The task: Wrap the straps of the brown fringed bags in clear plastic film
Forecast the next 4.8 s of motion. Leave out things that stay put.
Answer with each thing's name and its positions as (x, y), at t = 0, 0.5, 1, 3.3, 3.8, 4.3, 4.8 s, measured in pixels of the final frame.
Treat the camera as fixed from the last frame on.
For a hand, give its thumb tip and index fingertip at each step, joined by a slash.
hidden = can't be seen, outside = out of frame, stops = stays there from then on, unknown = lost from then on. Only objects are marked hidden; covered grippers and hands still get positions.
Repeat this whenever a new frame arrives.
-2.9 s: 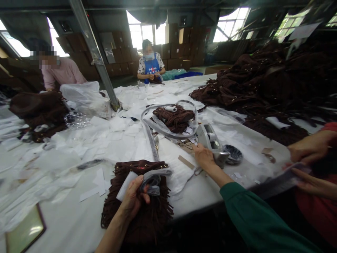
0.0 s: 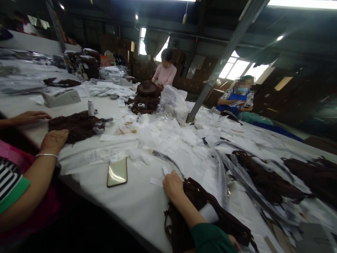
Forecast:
brown cardboard strip: hidden (169, 167) (240, 213) hidden hidden outside outside
right hand: (170, 179)/(167, 181) (176, 169)/(173, 174) (249, 222)/(239, 220) unknown

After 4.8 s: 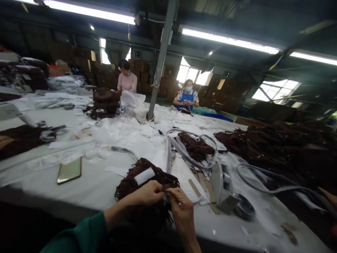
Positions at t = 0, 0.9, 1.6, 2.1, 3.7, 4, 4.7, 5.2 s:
film-wrapped bag strap: (165, 197) (168, 186) (167, 192) hidden (171, 190) (170, 193) (170, 194) (172, 191)
brown cardboard strip: (165, 188) (163, 178) (165, 179) (166, 180) hidden hidden hidden hidden
white paper strip: hidden (168, 187) (167, 192) hidden (164, 187) (163, 191) (162, 192) (166, 190)
piece of clear tape: hidden hidden hidden hidden hidden (229, 190) (231, 202) (213, 206)
right hand: (169, 191)/(164, 190) (169, 189)/(168, 176) (161, 192)/(164, 184) (162, 193)/(163, 184) (227, 185)/(228, 181) (232, 188)/(230, 194) (233, 203)/(229, 210) (218, 210)/(215, 218)

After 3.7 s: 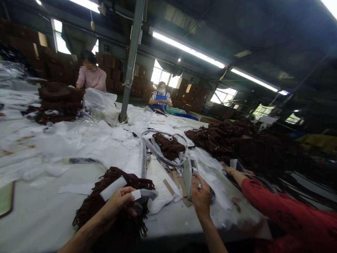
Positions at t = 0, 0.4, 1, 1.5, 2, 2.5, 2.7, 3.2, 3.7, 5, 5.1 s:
film-wrapped bag strap: (144, 196) (144, 199) (143, 200) (145, 197) (146, 201) (142, 201) (142, 199) (141, 197) (142, 202) (155, 195) (160, 189)
white paper strip: (136, 195) (135, 199) (135, 200) (138, 197) (141, 204) (138, 204) (138, 201) (136, 201) (137, 203) (161, 189) (162, 188)
piece of clear tape: hidden (196, 181) (197, 192) (184, 199) (141, 206) hidden hidden hidden hidden hidden hidden
left hand: (136, 196)/(139, 195) (136, 199)/(138, 198) (136, 200)/(138, 199) (138, 202)/(139, 200) (141, 206)/(143, 203) (138, 205)/(140, 202) (138, 204)/(139, 202) (135, 204)/(137, 204) (136, 203)/(137, 205) (133, 181)/(134, 167) (130, 183)/(133, 170)
right hand: (194, 178)/(195, 174) (198, 179)/(196, 184) (199, 192)/(197, 198) (187, 203)/(186, 210) (142, 204)/(143, 219) (139, 206)/(137, 218) (140, 205)/(139, 214) (136, 204)/(139, 214) (141, 207)/(144, 217) (156, 194)/(158, 191) (161, 187)/(164, 185)

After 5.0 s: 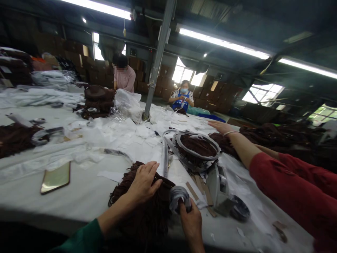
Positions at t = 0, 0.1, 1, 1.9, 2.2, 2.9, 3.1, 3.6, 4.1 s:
brown fringed bag: (143, 202) (144, 201) (137, 196) (162, 200) (158, 198) stops
film-wrapped bag strap: (180, 198) (186, 194) (200, 187) stops
film-wrapped bag strap: (117, 153) (117, 153) (118, 152) (143, 183) (164, 175) (161, 171) (168, 166) (154, 160) (144, 159)
left hand: (160, 180)/(160, 167) (156, 181)/(158, 169) (131, 154)/(134, 159) (142, 173)/(144, 175) (147, 176)/(146, 182) (140, 169)/(142, 168) (142, 171)/(143, 169) (140, 171)/(142, 170) (146, 158)/(149, 157)
right hand: (181, 198)/(182, 195) (186, 192)/(189, 191) (157, 180)/(164, 170) (145, 182)/(147, 166) (164, 168)/(158, 171) (169, 170)/(165, 175) (170, 165)/(166, 171) (150, 164)/(149, 168) (148, 169)/(145, 172)

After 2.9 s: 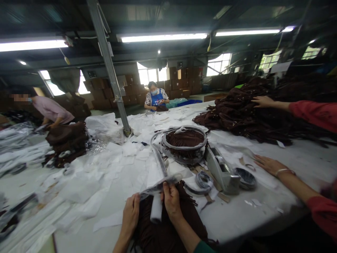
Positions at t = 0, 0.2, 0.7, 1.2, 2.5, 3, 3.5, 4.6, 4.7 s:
film-wrapped bag strap: (160, 186) (164, 177) (147, 177) (135, 183) (167, 182) (158, 183) (148, 186) (138, 193) (138, 191)
left hand: (137, 196)/(140, 193) (140, 198)/(140, 193) (137, 199)/(140, 195) (135, 184)/(139, 180) (156, 192)/(159, 194) (142, 191)/(146, 186) (148, 183)/(144, 193) (135, 193)/(139, 200) (135, 194)/(139, 200)
right hand: (165, 182)/(164, 188) (164, 176)/(163, 183) (145, 185)/(146, 190) (144, 192)/(143, 197) (157, 182)/(156, 188) (153, 174)/(154, 182) (155, 184)/(151, 174) (140, 184)/(141, 187) (141, 184)/(141, 188)

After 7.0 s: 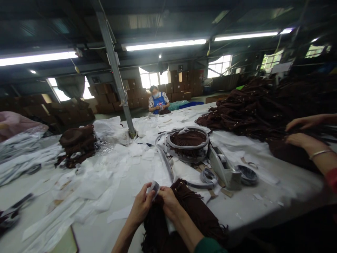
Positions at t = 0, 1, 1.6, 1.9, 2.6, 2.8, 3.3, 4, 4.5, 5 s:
film-wrapped bag strap: (154, 188) (156, 191) (159, 193) (151, 194) (159, 197) (160, 197) (165, 191) (159, 191) (153, 200) (145, 201)
left hand: (154, 189)/(153, 185) (156, 192)/(151, 201) (158, 196)/(158, 200) (147, 189)/(151, 200) (159, 193)/(161, 200) (158, 193)/(160, 201) (165, 190)/(163, 198) (157, 192)/(158, 201) (152, 198)/(152, 208) (144, 203)/(145, 212)
right hand: (152, 187)/(151, 193) (161, 186)/(158, 194) (162, 186)/(161, 193) (163, 187)/(161, 188) (157, 203)/(159, 186) (157, 202)/(159, 186) (164, 197)/(165, 184) (159, 195)/(158, 186) (164, 192)/(163, 186) (201, 178)/(204, 179)

